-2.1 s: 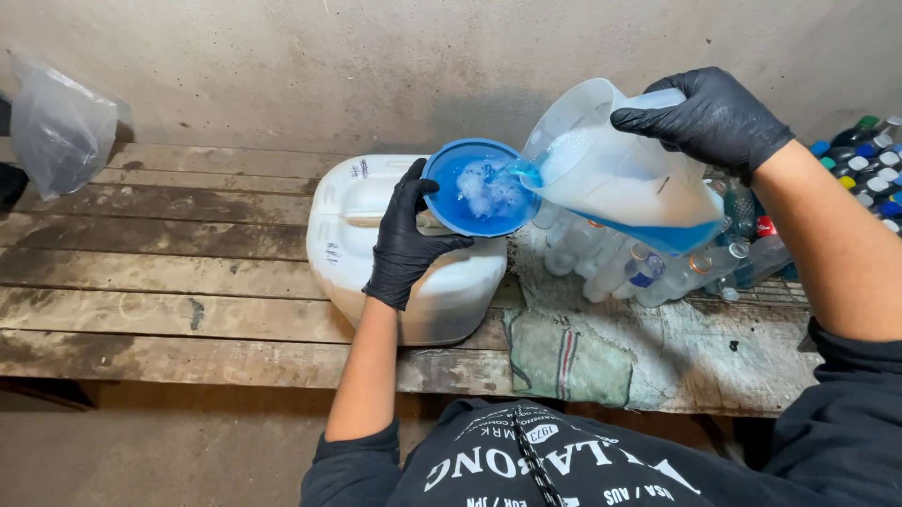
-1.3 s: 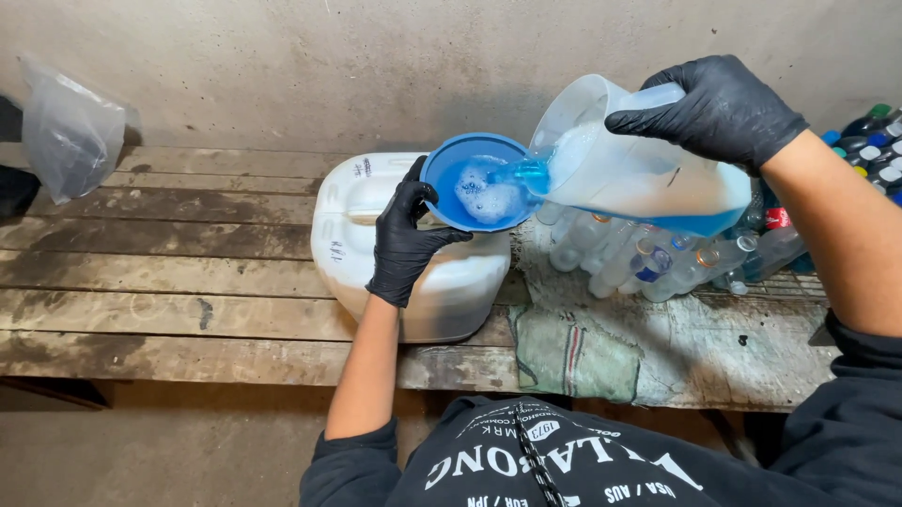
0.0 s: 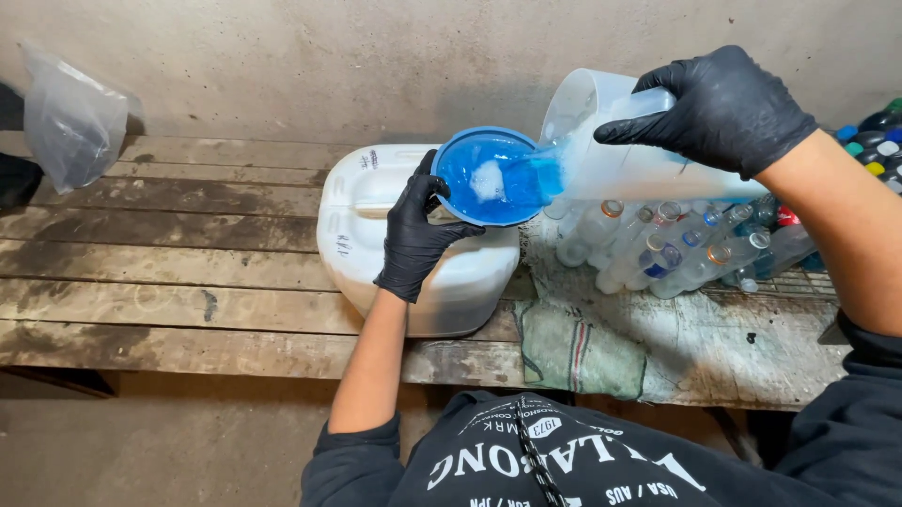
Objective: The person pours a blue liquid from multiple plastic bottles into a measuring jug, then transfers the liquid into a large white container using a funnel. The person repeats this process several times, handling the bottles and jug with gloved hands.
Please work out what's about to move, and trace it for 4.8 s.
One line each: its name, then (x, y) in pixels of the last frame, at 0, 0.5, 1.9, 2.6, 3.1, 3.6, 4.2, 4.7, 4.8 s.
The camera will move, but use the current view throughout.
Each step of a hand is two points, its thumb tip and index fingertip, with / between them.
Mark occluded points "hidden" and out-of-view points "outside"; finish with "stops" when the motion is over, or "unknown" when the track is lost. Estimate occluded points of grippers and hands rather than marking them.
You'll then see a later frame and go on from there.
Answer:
translucent plastic measuring jug: (641, 144) (634, 133) (645, 73) (579, 61) (561, 64) (560, 62) (627, 95) (664, 145) (647, 159)
left hand: (484, 226)/(447, 196) (486, 223)/(448, 197) (484, 226)/(448, 191) (483, 228)/(448, 192) (482, 227)/(436, 155) (481, 226)/(444, 191) (468, 216)/(441, 166) (458, 193)/(441, 175) (446, 186)/(422, 164)
right hand: (606, 136)/(637, 96) (599, 139)/(631, 92) (566, 139)/(624, 121) (553, 135)/(606, 127) (582, 103)/(601, 121) (599, 103)/(597, 129) (587, 136)/(633, 132) (628, 176)/(663, 178) (647, 190)/(681, 186)

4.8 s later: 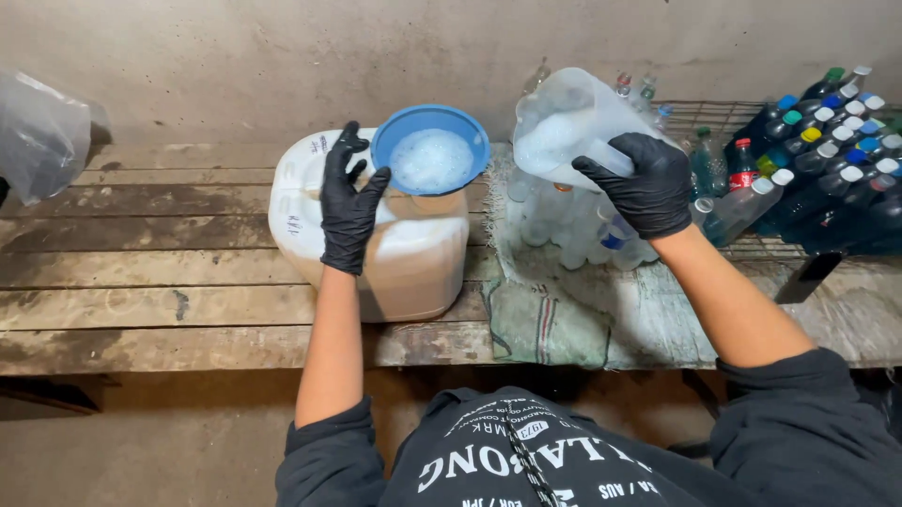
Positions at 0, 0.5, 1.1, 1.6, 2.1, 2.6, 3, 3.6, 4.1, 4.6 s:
translucent plastic measuring jug: (581, 130) (612, 280) (597, 290) stops
clear plastic bottle with green neck ring: hidden hidden hidden hidden hidden hidden (622, 90) (613, 93) (628, 90) (682, 39)
clear plastic bottle with blue neck ring: hidden (649, 124) (649, 124) (649, 124) (649, 124) (649, 124) (649, 124) (635, 129) (632, 136) (693, 76)
left hand: (391, 164)/(366, 145) (445, 278)/(409, 259) (569, 339)/(549, 313) (567, 308)/(554, 285) (595, 235)/(585, 219) (631, 139)/(622, 121) (620, 109)/(616, 89) (627, 108)/(623, 88) (639, 95)/(636, 82) (681, 10)/outside
right hand: (580, 158)/(610, 152) (651, 282)/(648, 297) (609, 316)/(611, 315) (654, 337)/(651, 336) (661, 318)/(650, 317) (728, 218)/(720, 219) (680, 115)/(687, 111) (628, 136)/(635, 120) (620, 140)/(628, 122) (687, 74)/(701, 52)

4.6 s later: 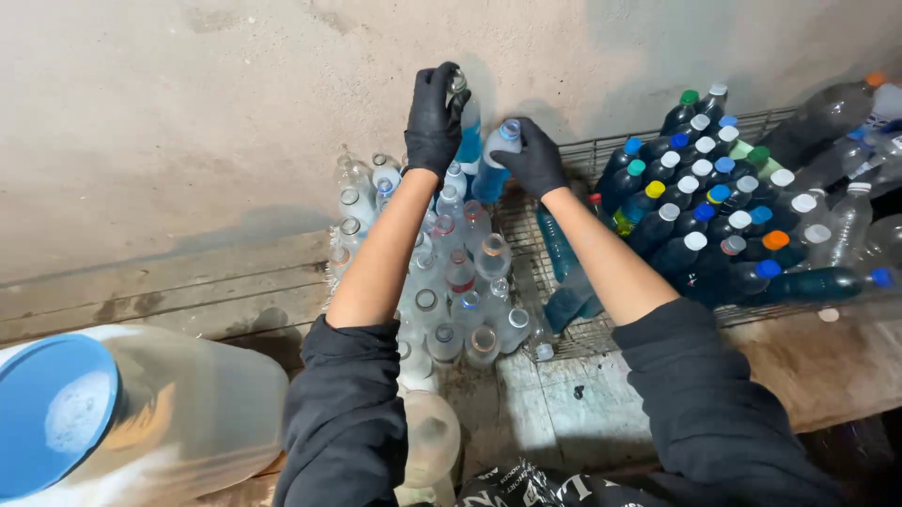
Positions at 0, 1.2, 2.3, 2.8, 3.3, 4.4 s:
clear plastic bottle with green neck ring: (465, 127) (304, 490) (300, 446) (305, 446) (302, 448) (305, 439)
clear plastic bottle with blue neck ring: (496, 161) (534, 433) (569, 421) (578, 392) stops
left hand: (453, 95)/(456, 66) (323, 438)/(323, 399) (411, 430)/(410, 403) (420, 430)/(410, 414) (420, 428)/(405, 418) (422, 422)/(409, 412)
right hand: (493, 156)/(504, 127) (493, 395)/(512, 363) (473, 454)/(470, 413) (477, 431)/(475, 383) (478, 425)/(489, 392) (476, 425)/(486, 395)

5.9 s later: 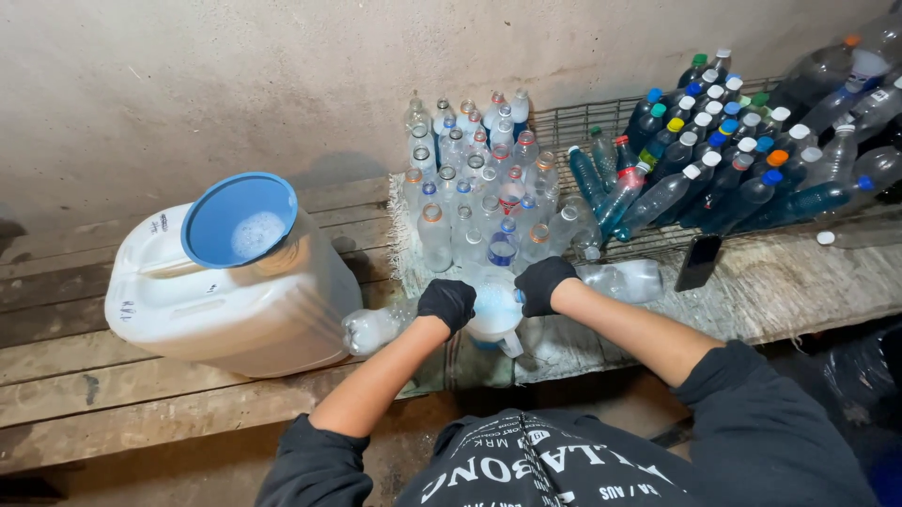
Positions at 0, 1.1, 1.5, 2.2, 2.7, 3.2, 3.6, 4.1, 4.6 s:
clear plastic bottle with green neck ring: (381, 325) (485, 85) (526, 72) (528, 95) (528, 105) (522, 122) stops
clear plastic bottle with blue neck ring: (613, 282) (603, 127) (564, 95) (545, 117) (536, 131) (539, 140) stops
smooth clear plastic bottle with pale neck ring: hidden hidden hidden hidden (481, 113) (487, 119) (496, 113) (504, 67) (487, 16)
ribbed clear plastic bottle: (519, 113) (519, 113) (519, 113) (519, 113) (519, 113) (519, 113) (516, 104) (524, 74) (596, 24)
left hand: (470, 304)/(464, 304) (490, 89)/(476, 56) (528, 68)/(519, 47) (530, 89)/(525, 68) (521, 110)/(526, 80) (501, 130)/(493, 113) (504, 123)/(496, 114) (497, 56)/(483, 44) outside
right hand: (525, 311)/(524, 288) (612, 96)/(622, 73) (563, 84)/(573, 65) (541, 105)/(544, 93) (532, 120)/(533, 110) (528, 100)/(534, 93) (511, 107)/(518, 99) (521, 62)/(529, 48) outside

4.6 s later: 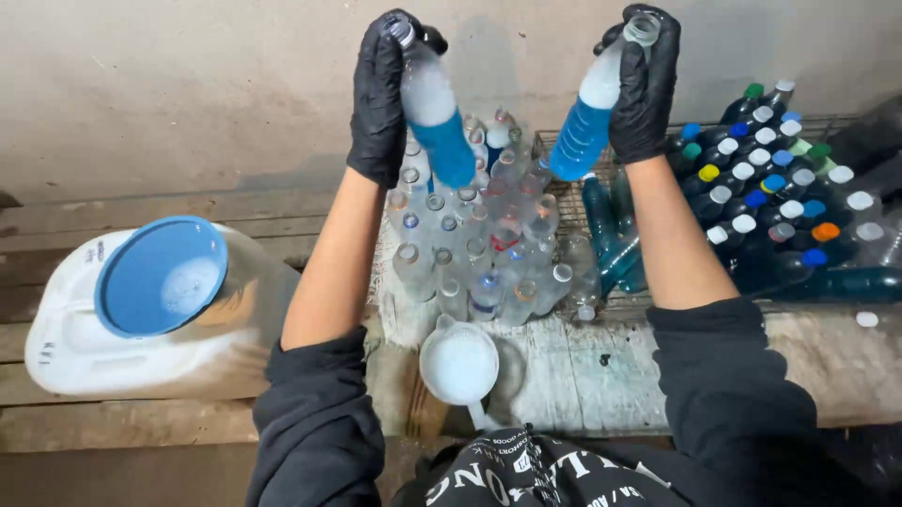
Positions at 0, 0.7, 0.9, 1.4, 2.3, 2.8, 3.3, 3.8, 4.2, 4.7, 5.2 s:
smooth clear plastic bottle with pale neck ring: (433, 110) (353, 404) (367, 395) (355, 343) (353, 323) (349, 315) (345, 310) (345, 310) (325, 322) (418, 254) (498, 116)
ribbed clear plastic bottle: (592, 110) (562, 391) (573, 387) (610, 354) (626, 346) (631, 339) (633, 334) (623, 336) (567, 343) (562, 247) (565, 103)
left hand: (392, 35)/(421, 32) (415, 344)/(424, 354) (437, 365)/(434, 356) (461, 352)/(448, 337) (457, 349)/(452, 324) (454, 343)/(449, 319) (455, 341)/(450, 314) (465, 339)/(453, 315) (457, 329)/(452, 316) (459, 237)/(463, 203) (501, 103)/(489, 75)
right hand: (635, 47)/(628, 18) (489, 361)/(487, 344) (487, 375)/(493, 358) (488, 368)/(507, 345) (496, 363)/(515, 337) (497, 361)/(514, 331) (493, 360)/(509, 331) (487, 367)/(504, 339) (485, 364)/(486, 328) (579, 220)/(588, 194) (582, 95)/(595, 72)

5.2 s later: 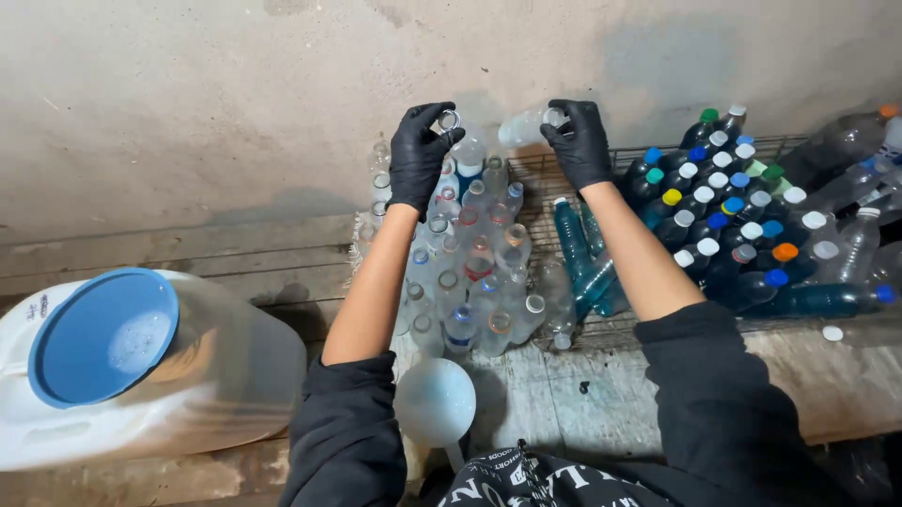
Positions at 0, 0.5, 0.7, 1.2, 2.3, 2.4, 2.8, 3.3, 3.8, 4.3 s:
translucent plastic measuring jug: (435, 403) (435, 403) (435, 403) (435, 403) (447, 396) (450, 392) (438, 402) (381, 400) (325, 326) (279, 319)
smooth clear plastic bottle with pale neck ring: (464, 142) (468, 160) (474, 163) (474, 163) hidden hidden hidden hidden hidden hidden
ribbed clear plastic bottle: (528, 128) (511, 140) (511, 139) (501, 152) (501, 152) (501, 152) (501, 152) (501, 152) hidden hidden
left hand: (465, 130)/(451, 103) (463, 143)/(452, 125) (462, 150)/(453, 134) (450, 188)/(451, 176) (426, 341)/(434, 323) (432, 338)/(439, 322) (405, 355)/(416, 336) (297, 423)/(303, 363) (75, 396)/outside (148, 396)/(73, 301)
right hand: (545, 121)/(555, 98) (519, 130)/(526, 114) (520, 133)/(529, 115) (512, 168)/(518, 148) (449, 449)/(459, 428) (435, 443)/(451, 422) (443, 430)/(461, 405) (437, 362)/(438, 367) (374, 283)/(383, 295) (305, 272)/(326, 265)

